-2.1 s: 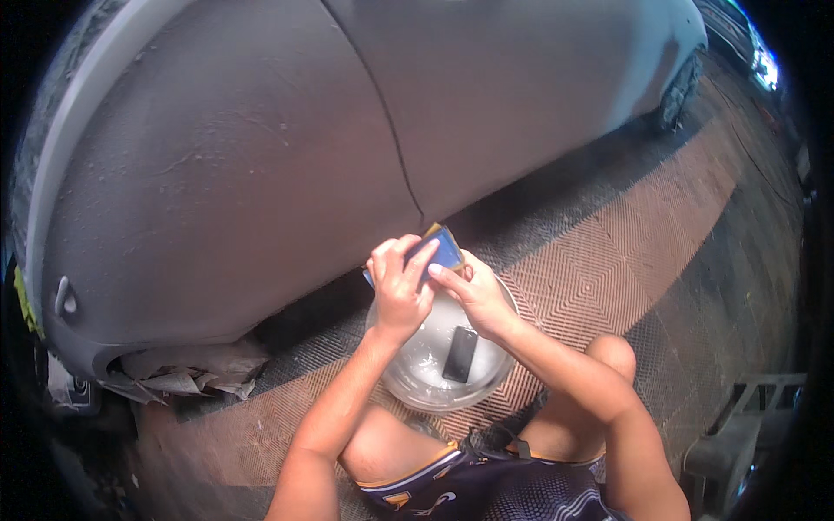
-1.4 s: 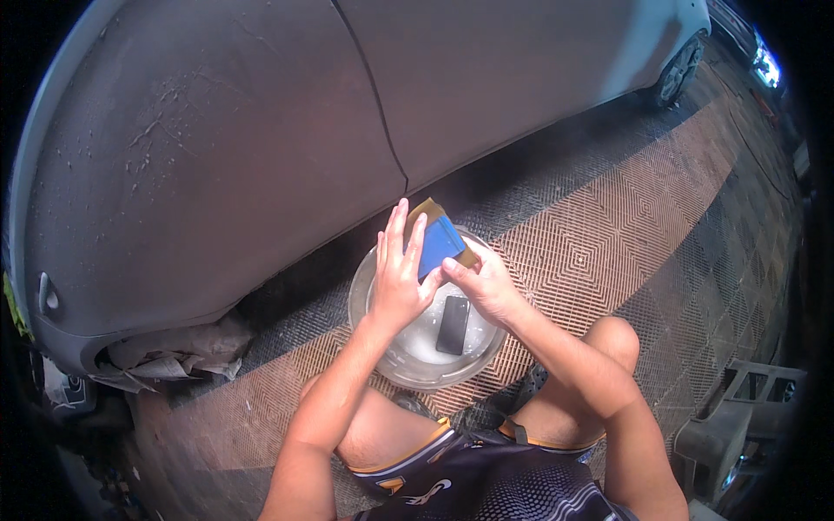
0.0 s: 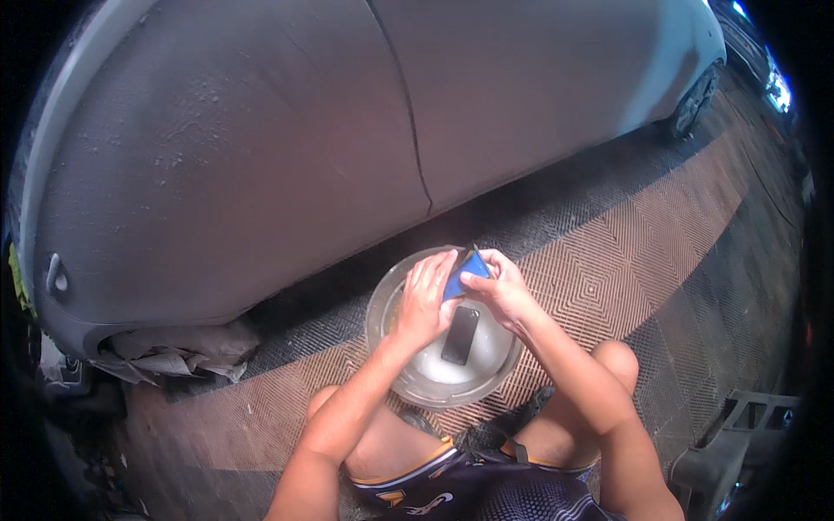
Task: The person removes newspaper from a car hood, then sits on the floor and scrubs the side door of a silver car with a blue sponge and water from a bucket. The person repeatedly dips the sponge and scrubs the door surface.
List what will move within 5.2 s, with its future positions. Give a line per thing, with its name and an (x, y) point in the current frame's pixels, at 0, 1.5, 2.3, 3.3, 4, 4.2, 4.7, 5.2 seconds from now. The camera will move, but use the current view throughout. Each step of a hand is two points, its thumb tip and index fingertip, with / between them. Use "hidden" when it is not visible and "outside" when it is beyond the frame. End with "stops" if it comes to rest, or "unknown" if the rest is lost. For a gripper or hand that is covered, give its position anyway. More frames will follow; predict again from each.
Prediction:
blue sanding block wrapped in sandpaper: (464, 274) outside outside (221, 151) (252, 92) outside (220, 4) (190, 28)
left hand: (457, 300)/(453, 252) (263, 14)/outside (253, 7)/outside (246, 156)/(249, 160) (293, 88)/(308, 79) (274, 6)/outside (225, 23)/(249, 1) (195, 47)/(207, 30)
right hand: (464, 275)/(468, 257) outside outside outside outside outside outside outside

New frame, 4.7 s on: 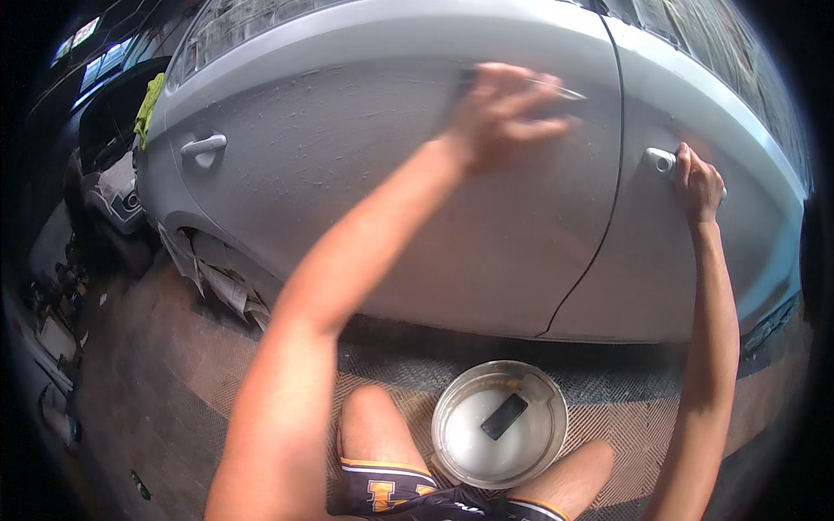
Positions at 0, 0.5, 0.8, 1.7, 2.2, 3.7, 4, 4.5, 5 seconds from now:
blue sanding block wrapped in sandpaper: (524, 94) (493, 91) (430, 83) (462, 116) (544, 85) (542, 90) (558, 77) (436, 128) (461, 139)
left hand: (518, 112)/(547, 113) (485, 108)/(508, 109) (447, 95)/(469, 77) (476, 144)/(508, 146) (538, 121)/(571, 124) (552, 113)/(588, 115) (565, 106)/(602, 109) (463, 143)/(498, 145) (475, 159)/(503, 163)

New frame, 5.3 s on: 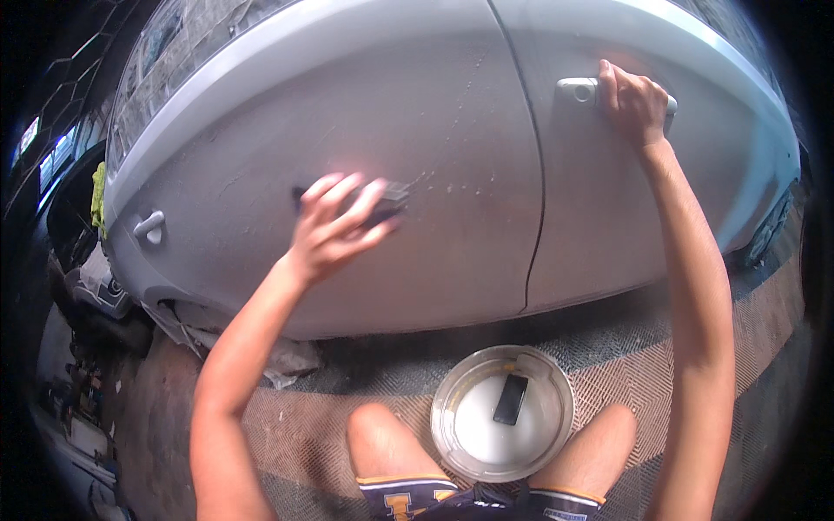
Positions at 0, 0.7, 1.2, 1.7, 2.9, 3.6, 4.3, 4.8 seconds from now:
blue sanding block wrapped in sandpaper: (357, 202) (394, 141) (449, 184) (354, 162) (434, 219) (222, 200) (420, 240) (422, 249)
left hand: (388, 210)/(401, 208) (426, 157)/(439, 147) (472, 199)/(472, 197) (361, 161)/(368, 158) (444, 203)/(446, 197) (256, 201)/(250, 191) (438, 229)/(422, 221) (433, 246)/(424, 237)
right hand: (598, 61)/(598, 78) (594, 61)/(593, 68) (605, 65)/(606, 70) (607, 62)/(613, 73) (597, 58)/(601, 66) (606, 55)/(607, 63) (610, 57)/(616, 64) (616, 58)/(621, 63)

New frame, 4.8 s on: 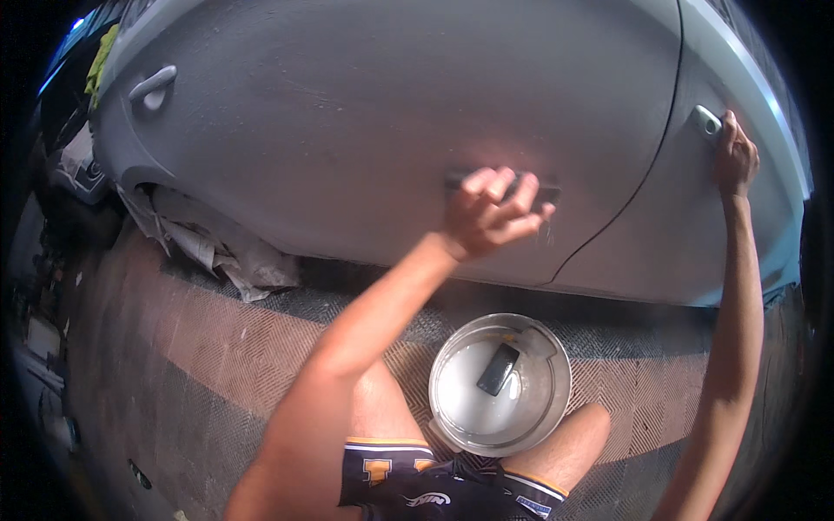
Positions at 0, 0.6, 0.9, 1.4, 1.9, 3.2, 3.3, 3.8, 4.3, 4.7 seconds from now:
blue sanding block wrapped in sandpaper: (503, 189) (313, 76) (505, 201) (517, 135) (482, 71) (509, 144) (313, 31) (263, 54) (486, 345) (507, 354)
left hand: (512, 190)/(515, 177) (347, 105)/(340, 86) (522, 200)/(510, 180) (519, 141)/(518, 118) (516, 84)/(539, 81) (544, 160)/(536, 136) (393, 55)/(376, 35) (332, 56)/(307, 32) (502, 340)/(501, 329) (460, 371)/(451, 364)
right hand: (724, 107)/(720, 111) (724, 105)/(718, 108) (717, 104)/(713, 107) (719, 105)/(711, 108) (722, 106)/(712, 114) (725, 110)/(719, 116) (724, 106)/(716, 114) (721, 103)/(715, 104) (515, 349)/(508, 352) (467, 375)/(471, 382)

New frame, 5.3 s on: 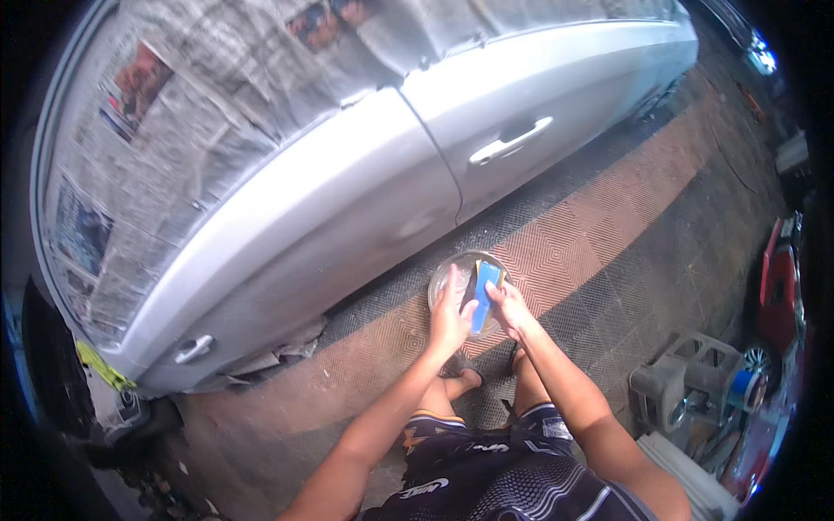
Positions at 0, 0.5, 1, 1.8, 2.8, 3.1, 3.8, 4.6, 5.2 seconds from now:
blue sanding block wrapped in sandpaper: (485, 294) (476, 287) (401, 266) (441, 203) (392, 199) (428, 186) (395, 188) (409, 184) (339, 227)
left hand: (477, 307)/(456, 268) (450, 307)/(454, 268) (373, 297)/(381, 265) (245, 272)/(264, 263) (229, 273)/(251, 266) (231, 274)/(251, 261) (227, 273)/(246, 260) stops
right hand: (486, 286)/(479, 280) (469, 277)/(458, 275) (393, 261)/(385, 262) (423, 199)/(445, 200) (393, 188)/(417, 190) (421, 172)/(444, 175) (388, 186)/(411, 184) (411, 174)/(433, 176) (345, 215)/(379, 211)

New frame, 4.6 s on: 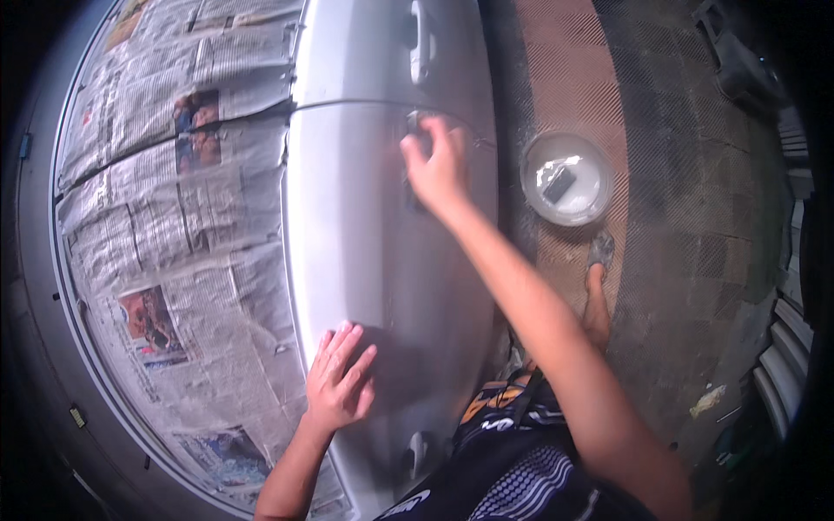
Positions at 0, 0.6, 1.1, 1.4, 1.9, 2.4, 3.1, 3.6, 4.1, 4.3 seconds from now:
blue sanding block wrapped in sandpaper: (416, 150) (408, 237) (404, 187) (404, 148) (415, 130) (429, 156) (629, 237) (690, 365) (732, 273) (749, 259)
left hand: (363, 374)/(374, 343) (364, 372)/(374, 342) (360, 372)/(373, 337) (359, 373)/(374, 339) (357, 370)/(370, 336) (360, 369)/(374, 333) (374, 340)/(375, 317) (378, 321)/(369, 300) (378, 328)/(358, 292) (381, 326)/(360, 288)
right hand: (406, 142)/(421, 123) (401, 224)/(418, 190) (395, 172)/(420, 154) (397, 137)/(421, 121) (399, 119)/(422, 105) (421, 163)/(443, 148) (623, 236)/(638, 229) (702, 358)/(707, 366) (741, 259)/(745, 265) (756, 244)/(762, 250)

